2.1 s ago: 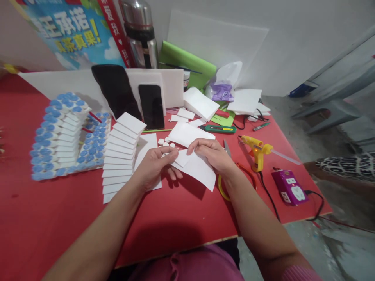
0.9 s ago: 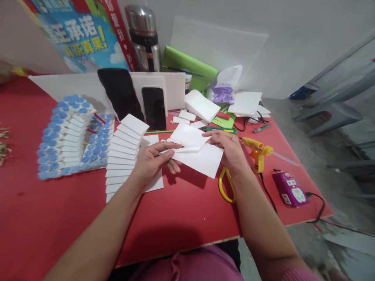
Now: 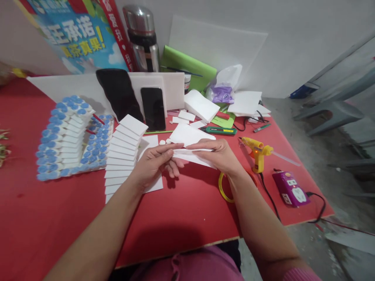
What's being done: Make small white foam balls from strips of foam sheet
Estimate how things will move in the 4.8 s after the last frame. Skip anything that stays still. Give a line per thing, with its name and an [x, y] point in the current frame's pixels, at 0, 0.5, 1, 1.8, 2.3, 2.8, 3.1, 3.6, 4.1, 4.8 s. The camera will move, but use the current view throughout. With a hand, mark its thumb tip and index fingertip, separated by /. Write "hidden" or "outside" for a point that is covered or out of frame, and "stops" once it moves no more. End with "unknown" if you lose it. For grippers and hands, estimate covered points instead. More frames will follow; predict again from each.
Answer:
thin white foam sheet: [192, 156] [195, 166] [197, 171] [208, 177] [203, 177] [186, 158] [206, 180] [180, 156] [180, 159] [195, 182]
left hand: [176, 152]/[184, 145] [173, 157]/[179, 155] [183, 162]/[180, 161] [179, 157]/[181, 161] [182, 159]/[184, 154] [182, 158]/[181, 156] [181, 160]/[183, 162] [182, 155]/[179, 158] [181, 155]/[177, 158] [177, 154]/[179, 158]
right hand: [194, 153]/[187, 148] [211, 146]/[198, 151] [176, 168]/[181, 174] [182, 158]/[183, 166] [185, 157]/[187, 163] [184, 160]/[189, 165] [183, 158]/[186, 164] [183, 159]/[185, 164] [181, 161]/[182, 162] [179, 153]/[184, 157]

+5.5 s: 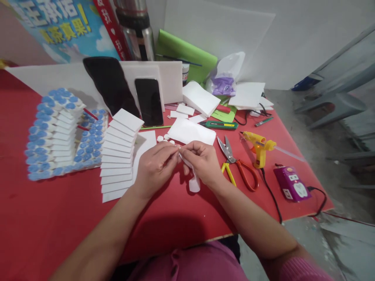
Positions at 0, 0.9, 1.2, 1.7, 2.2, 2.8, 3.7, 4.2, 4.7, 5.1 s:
thin white foam sheet: [193, 179] [198, 178] [196, 177] [194, 179] [199, 177] [178, 149] [198, 171] [197, 172] [197, 174] [177, 149]

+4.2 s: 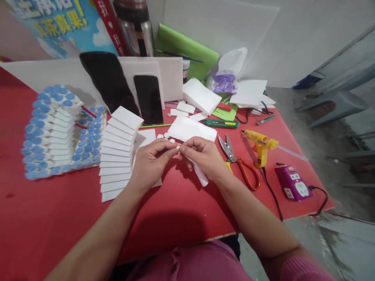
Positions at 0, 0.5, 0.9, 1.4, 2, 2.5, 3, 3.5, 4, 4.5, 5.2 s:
thin white foam sheet: [199, 172] [198, 173] [178, 148] [181, 149] [180, 148] [183, 151] [197, 167] [189, 155] [183, 154] [196, 168] [200, 170]
left hand: [179, 149]/[181, 151] [179, 149]/[181, 151] [178, 149]/[179, 150] [179, 150]/[179, 150] [179, 150]/[182, 152] [180, 150]/[180, 153] [177, 149]/[178, 148] [179, 149]/[179, 150] [182, 156]/[179, 153] stops
right hand: [178, 148]/[183, 152] [179, 150]/[183, 152] [181, 152]/[178, 155] [180, 151]/[180, 154] [181, 151]/[180, 155] [182, 152]/[183, 156] [180, 149]/[183, 153] [181, 154]/[183, 156] [182, 156]/[181, 158] [182, 149]/[184, 154] [180, 157]/[173, 155]

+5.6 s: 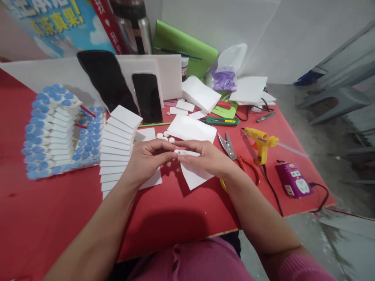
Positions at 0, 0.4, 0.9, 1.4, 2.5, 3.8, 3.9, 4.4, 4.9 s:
thin white foam sheet: [194, 170] [201, 168] [202, 170] [187, 152] [183, 149] [195, 162] [194, 163] [194, 159] [186, 151]
left hand: [178, 154]/[177, 152] [178, 156]/[177, 153] [180, 153]/[177, 150] [180, 151]/[174, 148] [177, 150]/[180, 144] [177, 149]/[179, 146] stops
right hand: [176, 158]/[172, 146] [183, 136]/[174, 154] [178, 150]/[170, 153] [181, 150]/[178, 152] [181, 150]/[179, 154] [183, 141]/[172, 149] [182, 145]/[173, 150] [179, 149]/[171, 146] [177, 148]/[181, 151]

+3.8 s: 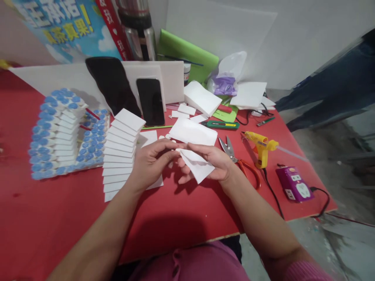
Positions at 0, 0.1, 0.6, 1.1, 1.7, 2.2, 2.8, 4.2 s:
thin white foam sheet: [196, 165] [195, 165] [195, 162] [188, 153] [179, 152] [179, 153] [190, 158] [188, 152]
right hand: [185, 144]/[175, 151] [184, 147]/[175, 152] [181, 151]/[173, 148] [179, 151]/[182, 153] [183, 155]/[180, 160] [183, 157]/[182, 158] [181, 153]/[177, 146] [183, 152]/[183, 155]

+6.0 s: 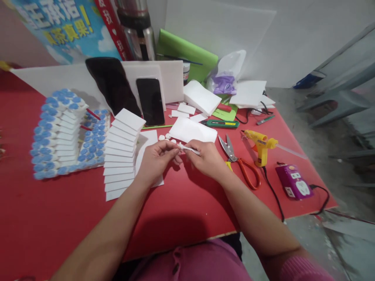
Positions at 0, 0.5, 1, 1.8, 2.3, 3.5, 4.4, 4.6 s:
thin white foam sheet: [188, 149] [190, 142] [189, 143] [182, 165] [187, 159] [184, 150] [193, 157] [194, 159]
left hand: [182, 149]/[178, 149] [174, 142]/[176, 135] [183, 151]/[183, 138] [178, 144]/[179, 143] [177, 147]/[182, 147] [178, 147]/[181, 148] [179, 148]/[182, 146] [178, 148]/[182, 145]
right hand: [186, 150]/[183, 155] [192, 143]/[193, 148] [190, 143]/[195, 150] [182, 159]/[181, 156] [178, 151]/[180, 162] [180, 149]/[180, 157] [187, 139]/[183, 150] [187, 138]/[181, 147]

